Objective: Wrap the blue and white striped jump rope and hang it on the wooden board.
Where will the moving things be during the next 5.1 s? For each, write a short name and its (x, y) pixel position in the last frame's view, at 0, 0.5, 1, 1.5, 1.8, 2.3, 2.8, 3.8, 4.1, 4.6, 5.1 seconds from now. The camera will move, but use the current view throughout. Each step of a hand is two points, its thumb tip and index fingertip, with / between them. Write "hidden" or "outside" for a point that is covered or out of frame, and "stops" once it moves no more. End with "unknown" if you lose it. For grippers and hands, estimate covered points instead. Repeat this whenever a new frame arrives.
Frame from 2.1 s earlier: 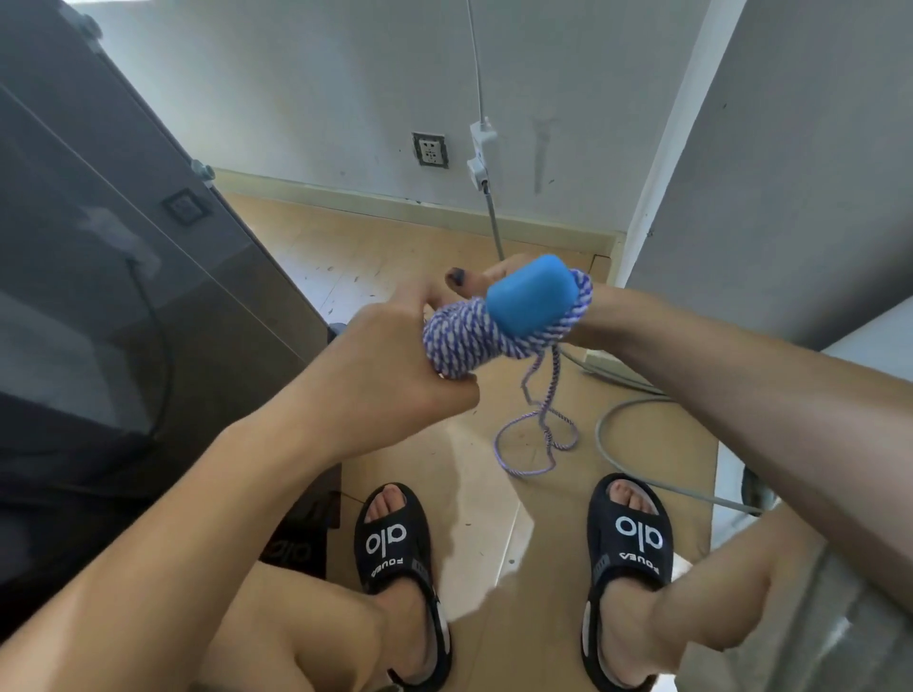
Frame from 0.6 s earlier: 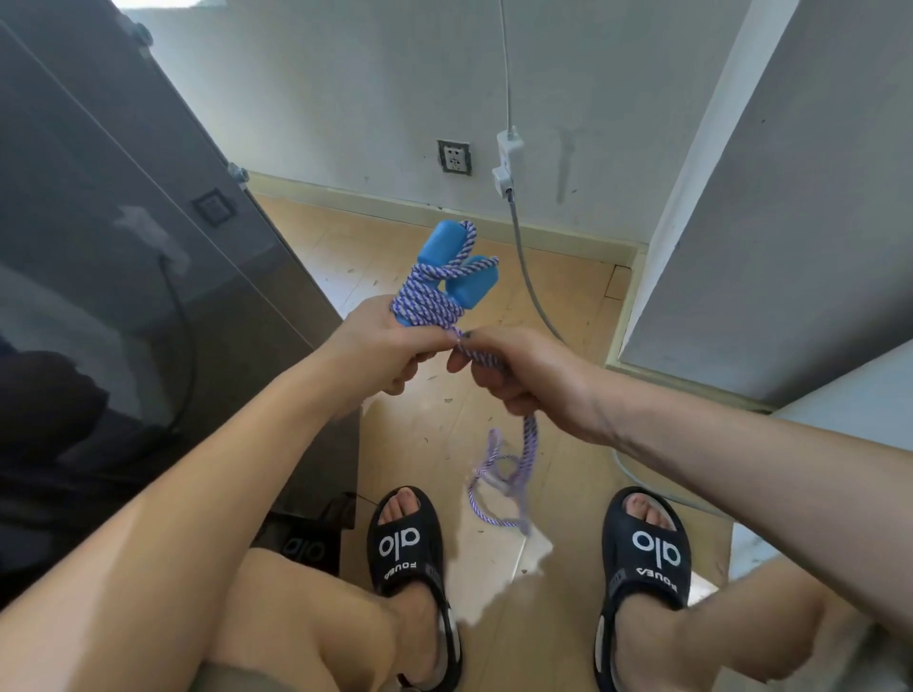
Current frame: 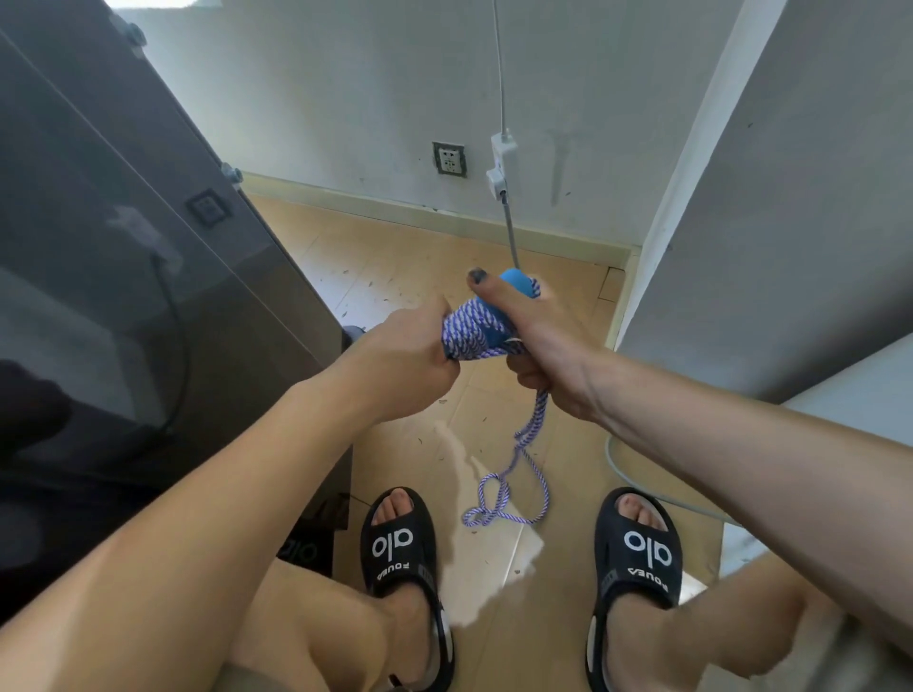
blue and white striped jump rope: (476, 328) (482, 321) (470, 323) (483, 300) (446, 280) (481, 338) (606, 429) (560, 328) (455, 298) (517, 310) (531, 321)
left hand: (448, 349)/(444, 337) (470, 356)/(460, 337) (478, 372)/(480, 344) (464, 329)/(448, 354) (432, 307)/(420, 326) (457, 363)/(444, 358) (567, 458)/(536, 449) (539, 378)/(534, 397) (439, 325)/(430, 346) (482, 347)/(463, 333) (471, 363)/(469, 342)
right hand: (469, 270)/(494, 306) (478, 258)/(491, 293) (472, 255)/(473, 254) (505, 229)/(501, 256) (462, 344)/(477, 360) (478, 319)/(533, 326) (488, 289)/(558, 319) (539, 360)/(558, 396) (518, 309)/(504, 343) (536, 250)/(539, 313) (545, 267)/(543, 323)

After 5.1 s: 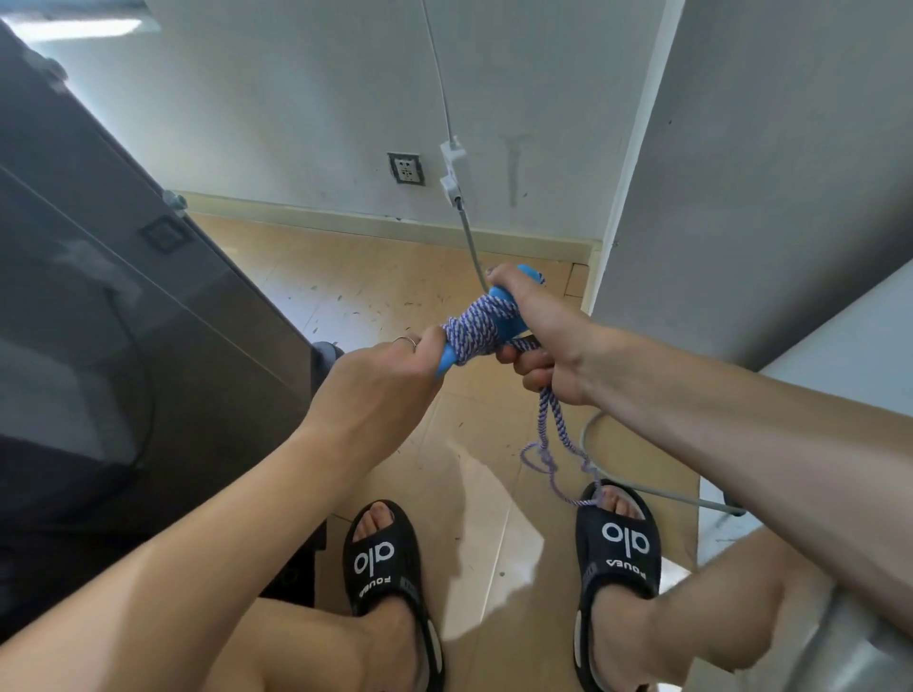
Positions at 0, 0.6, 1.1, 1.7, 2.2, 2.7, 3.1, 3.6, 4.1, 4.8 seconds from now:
blue and white striped jump rope: (478, 327) (454, 334) (398, 379) (442, 338) (372, 324) (473, 426) (439, 345) (397, 366) (463, 371) (444, 379)
left hand: (424, 373)/(419, 352) (457, 359)/(438, 340) (376, 394)/(366, 368) (435, 396)/(420, 382) (376, 363)/(370, 343) (468, 453)/(471, 419) (453, 401)/(442, 382) (392, 401)/(397, 371) (477, 423)/(479, 383) (430, 412)/(440, 386)
right hand: (483, 274)/(489, 328) (454, 277)/(464, 331) (408, 377)/(437, 391) (466, 334)/(499, 352) (431, 366)/(465, 370) (429, 321)/(501, 309) (475, 328)/(488, 354) (435, 344)/(485, 343) (470, 328)/(497, 342) (422, 322)/(471, 342)

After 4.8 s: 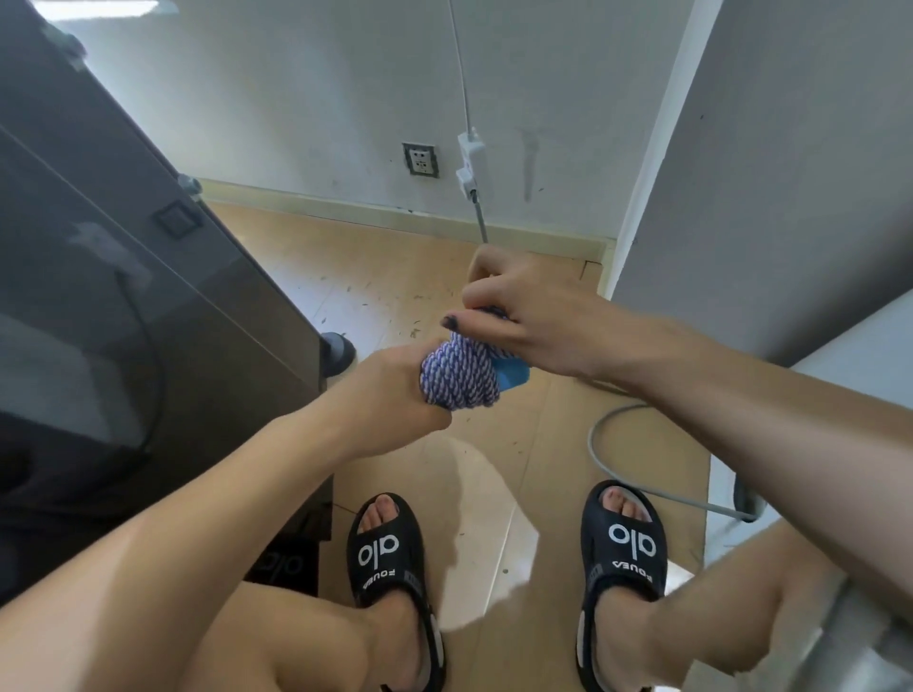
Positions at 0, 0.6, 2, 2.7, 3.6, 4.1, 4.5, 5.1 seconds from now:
blue and white striped jump rope: (462, 372) (455, 370) (435, 339) (445, 326) (455, 313) (438, 335) (444, 332) (481, 321)
left hand: (445, 405)/(456, 380) (483, 354)/(460, 339) (446, 305)/(435, 330) (458, 302)/(424, 321) (475, 303)/(430, 304) (457, 329)/(419, 318) (456, 317)/(424, 316) (500, 304)/(470, 316)
right hand: (443, 314)/(491, 336) (435, 297)/(470, 335) (477, 313)/(465, 308) (488, 305)/(484, 297) (491, 289)/(492, 271) (470, 352)/(461, 313) (481, 315)/(489, 325) (494, 223)/(498, 257)

